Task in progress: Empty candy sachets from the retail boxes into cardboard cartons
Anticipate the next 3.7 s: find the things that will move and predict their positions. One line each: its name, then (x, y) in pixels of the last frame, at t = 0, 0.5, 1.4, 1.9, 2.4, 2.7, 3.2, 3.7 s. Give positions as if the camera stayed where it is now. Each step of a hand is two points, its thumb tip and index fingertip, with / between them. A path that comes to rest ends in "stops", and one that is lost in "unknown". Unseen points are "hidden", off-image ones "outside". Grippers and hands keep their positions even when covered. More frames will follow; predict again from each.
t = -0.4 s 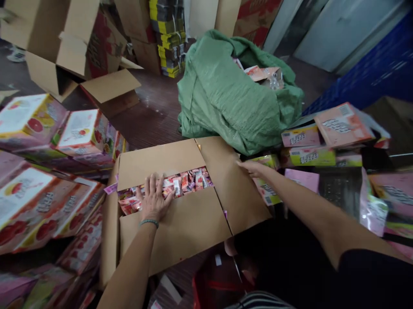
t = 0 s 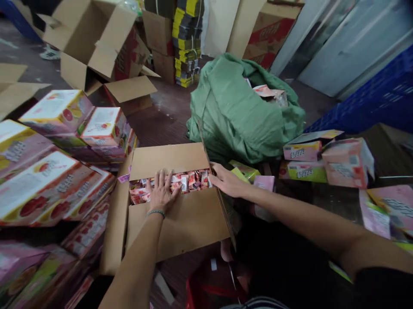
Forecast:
brown cardboard carton of candy sachets: (173, 197) (174, 200) (165, 206) (171, 208) (170, 199) (176, 202) (175, 197) (167, 187)
left hand: (179, 186)/(171, 173) (174, 189)/(170, 176) (78, 279)/(73, 275) (183, 252)/(167, 220) unknown
right hand: (210, 172)/(208, 168) (181, 193)/(181, 180) (183, 194)/(184, 180) (179, 189)/(177, 178) (188, 218)/(183, 203) (196, 227)/(191, 212) (199, 219)/(209, 200) (178, 222)/(195, 200)

